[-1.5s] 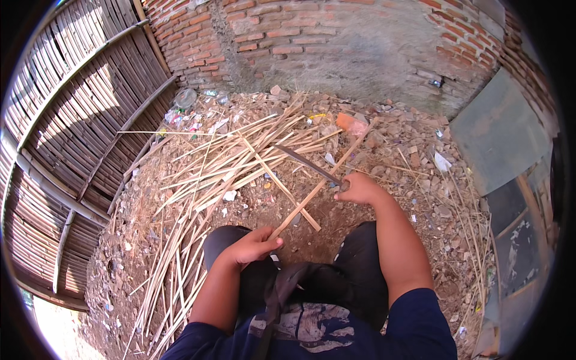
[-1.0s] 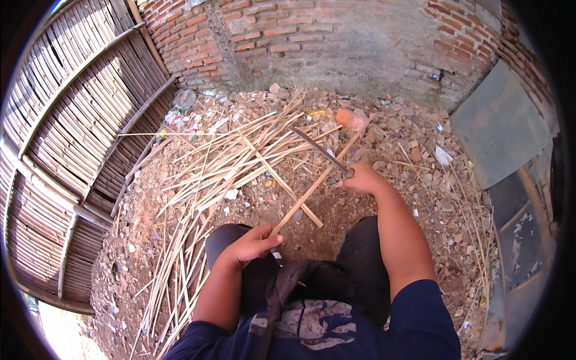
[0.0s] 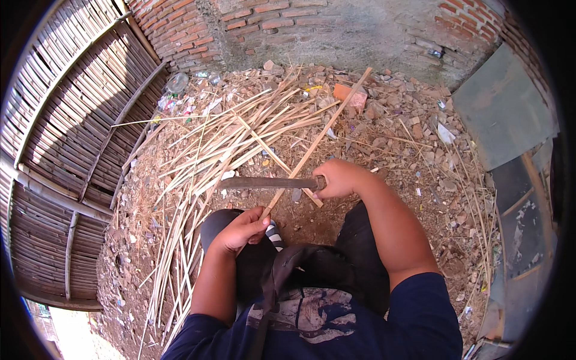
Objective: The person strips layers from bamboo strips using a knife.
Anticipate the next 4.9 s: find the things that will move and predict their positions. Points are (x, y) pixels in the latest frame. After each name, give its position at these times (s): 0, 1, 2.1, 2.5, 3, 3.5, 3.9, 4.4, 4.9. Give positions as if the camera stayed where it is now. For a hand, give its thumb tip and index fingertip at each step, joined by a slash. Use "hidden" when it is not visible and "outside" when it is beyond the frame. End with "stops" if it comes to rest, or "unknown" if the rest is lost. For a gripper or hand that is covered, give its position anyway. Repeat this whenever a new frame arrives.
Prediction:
long dark-bladed knife: (275, 183) (312, 129) (272, 185) (308, 136) (300, 148) (298, 148) (297, 153) stops
long flat bamboo strip: (316, 144) (316, 149) (316, 154) (318, 155) (320, 159) stops
left hand: (269, 219)/(266, 225) (277, 220)/(271, 224) (278, 223)/(273, 226) (280, 225)/(274, 226) (282, 226)/(279, 225) stops
right hand: (317, 196)/(320, 184) (336, 166)/(343, 158) (316, 200)/(317, 189) (335, 170)/(340, 160) (330, 177)/(336, 167) (329, 178)/(335, 168) stops

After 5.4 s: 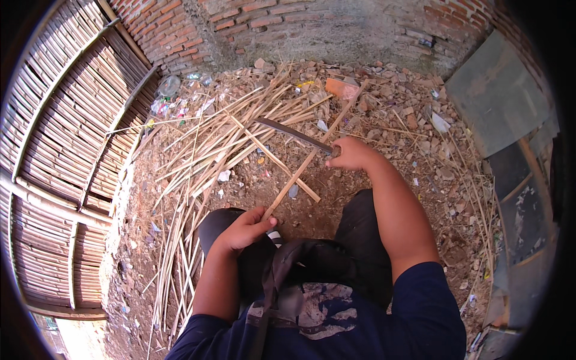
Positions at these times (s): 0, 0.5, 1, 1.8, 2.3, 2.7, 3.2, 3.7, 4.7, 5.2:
long dark-bladed knife: (300, 136) (285, 150) (277, 167) (277, 161) (277, 162) (275, 166) (275, 168) (274, 169) (280, 158) (291, 142)
right hand: (328, 167)/(332, 155) (322, 176)/(324, 165) (319, 183)/(321, 170) (318, 178)/(320, 166) (318, 178)/(320, 167) (317, 181)/(316, 169) (316, 182)/(317, 170) (316, 182)/(318, 172) (325, 174)/(328, 164) (327, 170)/(330, 158)

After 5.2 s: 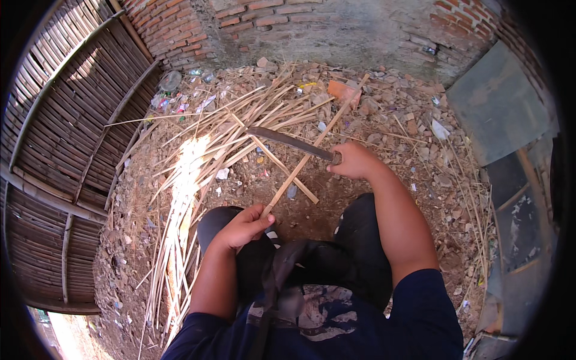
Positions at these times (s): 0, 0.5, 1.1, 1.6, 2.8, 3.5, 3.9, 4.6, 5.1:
long dark-bladed knife: (295, 142) (313, 118) (281, 150) (283, 149) (277, 163) (279, 164) (279, 165) (303, 127) (291, 142)
long flat bamboo strip: (315, 146) (314, 147) (314, 147) (315, 148) (315, 152) (314, 157) (314, 158) (314, 150) (314, 144)
right hand: (330, 172)/(333, 160) (336, 153)/(343, 146) (321, 173)/(325, 162) (321, 173)/(326, 162) (318, 179)/(320, 167) (319, 181)/(319, 169) (320, 181)/(320, 170) (332, 162)/(336, 152) (327, 171)/(332, 161)

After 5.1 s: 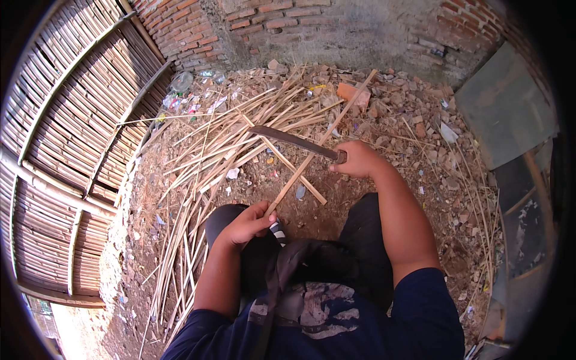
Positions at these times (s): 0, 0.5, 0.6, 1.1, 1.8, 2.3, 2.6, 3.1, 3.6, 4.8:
long dark-bladed knife: (299, 142) (285, 162) (292, 148) (288, 159) (307, 137) (313, 135) (290, 163) (290, 164) (312, 135) (313, 134)
long flat bamboo strip: (320, 144) (319, 133) (317, 133) (313, 138) (312, 142) (313, 144) (313, 142) (316, 142) stops
left hand: (277, 217)/(276, 216) (266, 210)/(271, 215) (266, 210)/(271, 216) (273, 212)/(269, 218) (278, 210)/(273, 216) (277, 210)/(273, 217) (277, 210)/(273, 216) (278, 213)/(273, 217) stops
right hand: (333, 170)/(338, 161) (328, 183)/(330, 173) (330, 176)/(334, 167) (327, 182)/(330, 172) (333, 174)/(340, 164) (337, 170)/(341, 161) (330, 187)/(332, 173) (331, 185)/(333, 172) (341, 169)/(345, 158) (336, 170)/(343, 161)

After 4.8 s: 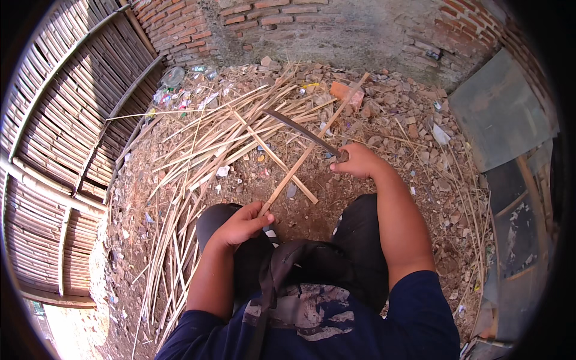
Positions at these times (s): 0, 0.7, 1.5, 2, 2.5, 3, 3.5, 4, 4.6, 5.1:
long dark-bladed knife: (307, 133) (319, 122) (287, 155) (312, 123) (295, 139) (274, 176) (296, 145) (297, 144) (303, 135) (298, 132)
right hand: (330, 171)/(337, 161) (334, 165)/(341, 158) (325, 185)/(329, 170) (333, 165)/(339, 151) (325, 177)/(330, 168) (318, 195)/(321, 182) (327, 179)/(332, 167) (324, 178)/(330, 169) (324, 172)/(331, 163) (319, 173)/(325, 168)

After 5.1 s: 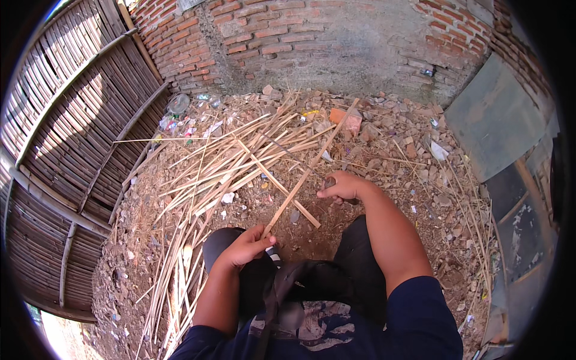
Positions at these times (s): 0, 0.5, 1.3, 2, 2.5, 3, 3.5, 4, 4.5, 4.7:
long dark-bladed knife: (298, 160) (280, 191) (306, 155) (282, 188) (291, 178) (301, 168) (295, 177) (306, 160) (303, 163) (292, 178)
right hand: (319, 198)/(324, 193) (316, 215)/(318, 203) (325, 192)/(331, 182) (319, 212)/(321, 199) (322, 208)/(325, 193) (327, 202)/(331, 189) (327, 207)/(330, 198) (328, 197)/(333, 190) (326, 199)/(332, 189) (324, 206)/(327, 194)

